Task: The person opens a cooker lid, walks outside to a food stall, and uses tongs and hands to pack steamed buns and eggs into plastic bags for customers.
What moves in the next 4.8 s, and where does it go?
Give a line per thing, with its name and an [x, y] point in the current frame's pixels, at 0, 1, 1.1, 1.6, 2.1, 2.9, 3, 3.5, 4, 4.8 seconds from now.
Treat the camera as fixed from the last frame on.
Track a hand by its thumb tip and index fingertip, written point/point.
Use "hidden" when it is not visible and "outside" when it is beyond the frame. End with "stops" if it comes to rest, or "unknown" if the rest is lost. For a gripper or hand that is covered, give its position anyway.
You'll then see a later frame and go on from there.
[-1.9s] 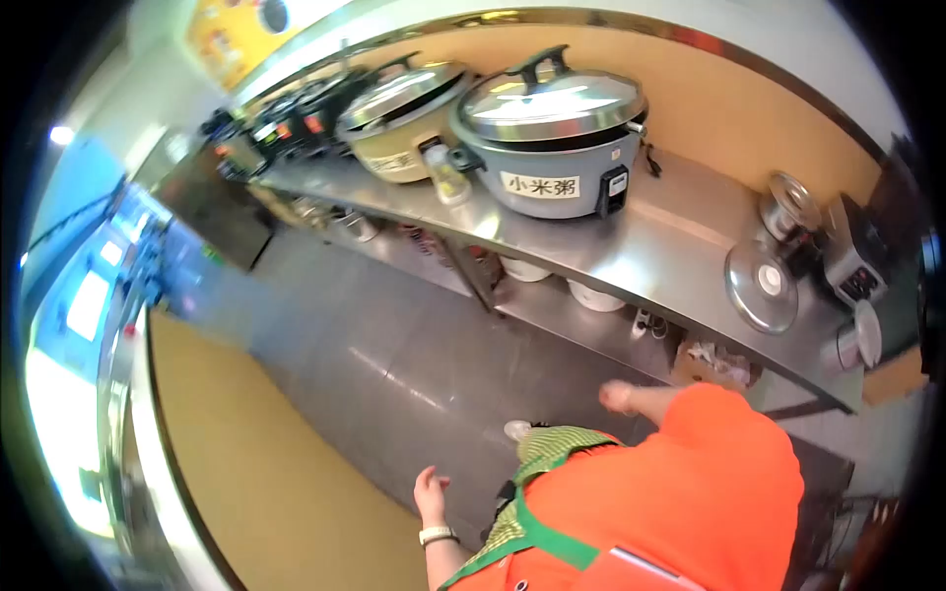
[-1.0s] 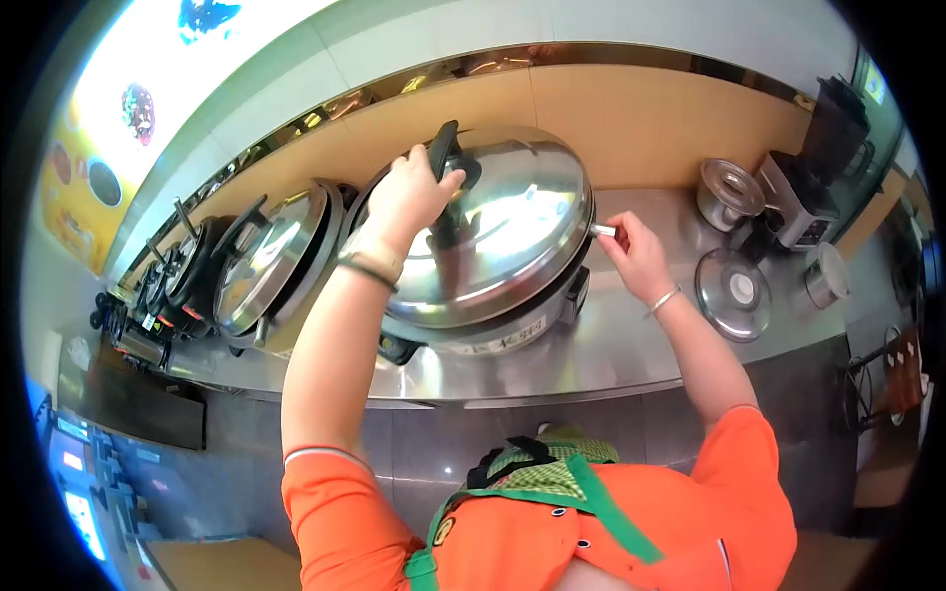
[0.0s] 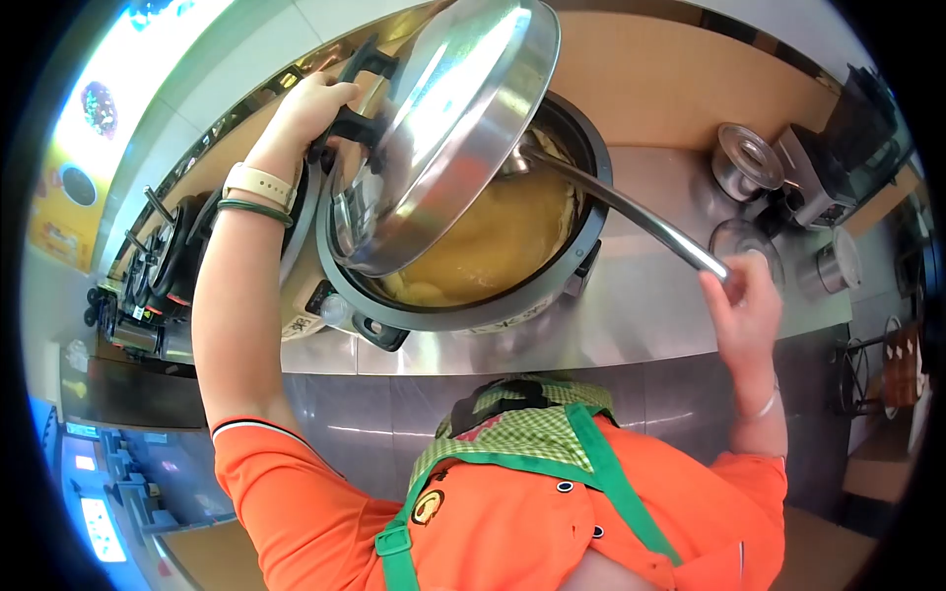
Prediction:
steel cooker lid with black handle: [436, 136] [481, 184] [481, 184] [488, 189] [497, 189] hidden hidden hidden hidden hidden
long steel ladle: [613, 201] [613, 279] [623, 280] [647, 193] hidden hidden hidden hidden hidden hidden
left hand: [358, 86]/[347, 98] [429, 112]/[401, 110] [444, 117]/[410, 106] [469, 105]/[439, 103] [209, 400]/[195, 375] [256, 527]/[259, 527] [268, 555]/[273, 557] [208, 511]/[212, 512] [175, 499]/[179, 500] [163, 487]/[166, 489]
right hand: [707, 272]/[727, 269] [679, 307]/[696, 284] [680, 310]/[694, 283] [629, 258]/[621, 254] [589, 297]/[588, 286] [273, 432]/[276, 429] [236, 436]/[237, 431] [201, 456]/[204, 454] [167, 453]/[167, 450] [161, 450]/[163, 449]

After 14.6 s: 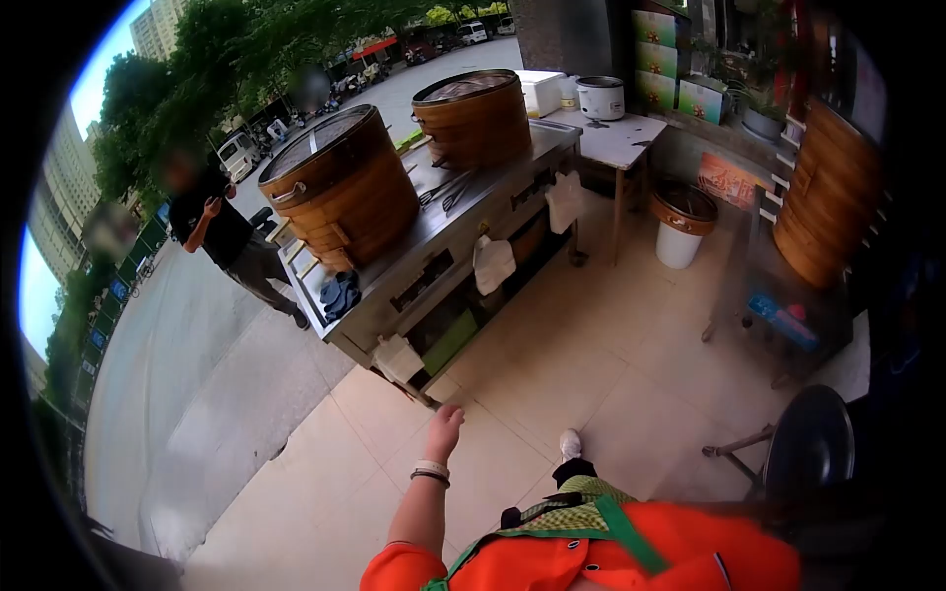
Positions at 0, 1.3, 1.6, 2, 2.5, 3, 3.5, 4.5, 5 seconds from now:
woven bamboo steamer lid: [467, 92] [479, 82] [477, 84] [437, 88] [390, 125] [345, 126] stops
bamboo steamer tray of buns: [475, 124] [475, 124] [475, 124] [475, 124] [475, 124] [475, 124] [511, 127] [626, 109] [647, 132]
left hand: [462, 412]/[462, 409] [445, 95]/[443, 96] [449, 89]/[446, 92] [423, 79]/[423, 81] [415, 98]/[409, 97] [502, 104]/[501, 100] [474, 131]/[472, 129] [593, 115]/[594, 113] [612, 127]/[612, 127]
right hand: [657, 512]/[656, 512] [515, 70]/[514, 72] [518, 73]/[515, 73] [485, 59]/[486, 61] [459, 66]/[459, 75] [545, 75]/[544, 76] [541, 98]/[538, 103] [659, 119]/[656, 122] [695, 140]/[692, 144]

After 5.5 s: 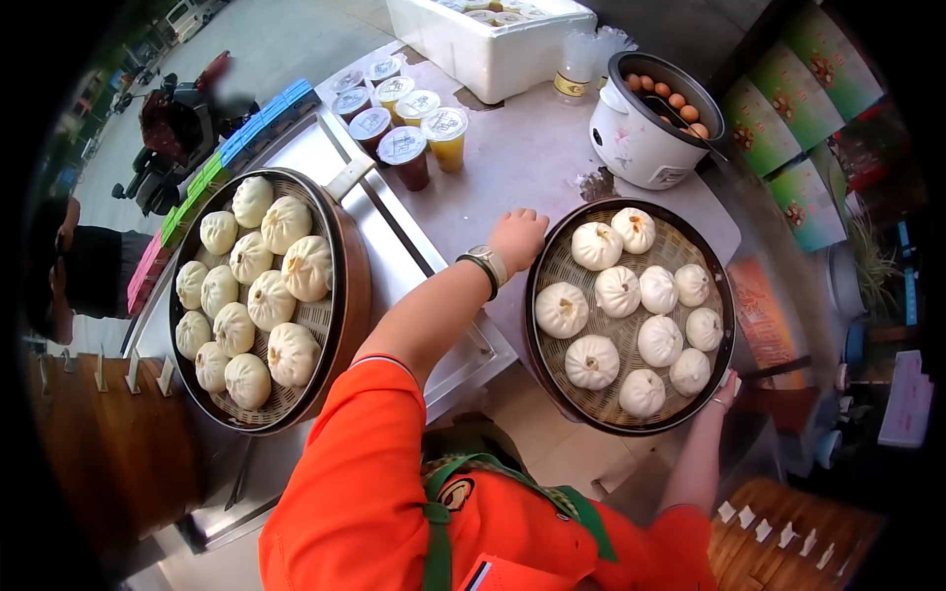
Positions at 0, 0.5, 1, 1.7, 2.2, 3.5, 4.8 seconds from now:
bamboo steamer tray of buns: [630, 316] [573, 266] [576, 276] stops
clear plastic bag: hidden hidden [306, 546] [295, 544] [273, 574] [226, 533] [233, 489]
left hand: [531, 247]/[538, 233] [405, 520]/[415, 512] [315, 558]/[320, 556] [295, 545]/[302, 545] [273, 579]/[281, 583] [231, 545]/[232, 539] [225, 494]/[234, 475]
right hand: [735, 373]/[728, 364] [664, 361]/[656, 355] [341, 559]/[339, 550] [298, 573]/[300, 565] [273, 580]/[276, 577] [238, 552]/[239, 545] [238, 501]/[243, 492]

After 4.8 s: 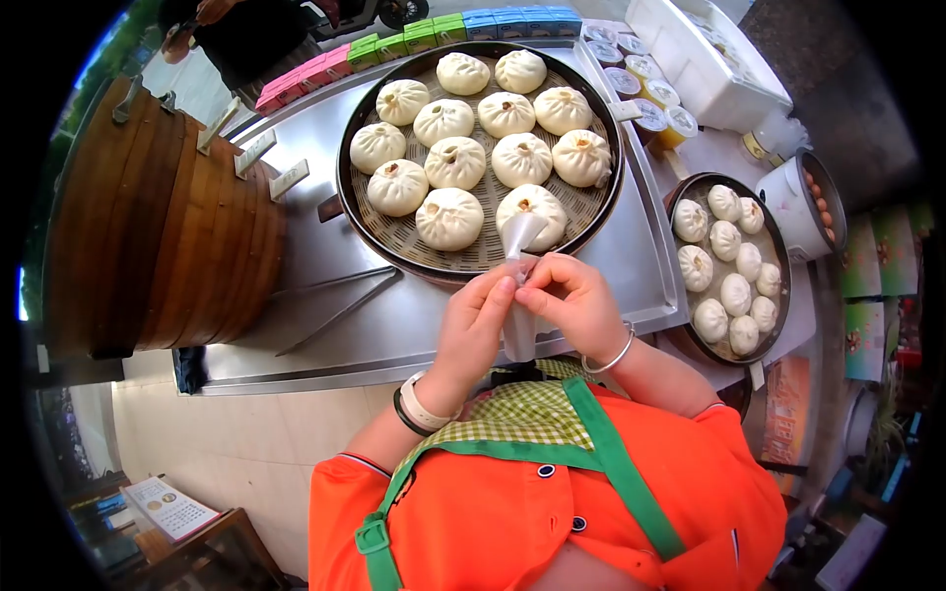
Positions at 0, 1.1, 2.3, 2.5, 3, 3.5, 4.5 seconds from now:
clear plastic bag: [519, 281] [556, 289] [560, 308] [573, 299] [583, 290] [582, 297] [608, 265]
left hand: [510, 281]/[524, 265] [536, 294]/[534, 300] [552, 299]/[552, 302] [565, 312]/[563, 310] [573, 309]/[569, 307] [516, 264]/[522, 273] [538, 254]/[545, 264]
right hand: [521, 298]/[530, 291] [571, 296]/[567, 301] [568, 319]/[574, 321] [578, 303]/[581, 308] [582, 299]/[588, 300] [614, 279]/[624, 287] [657, 216]/[660, 205]

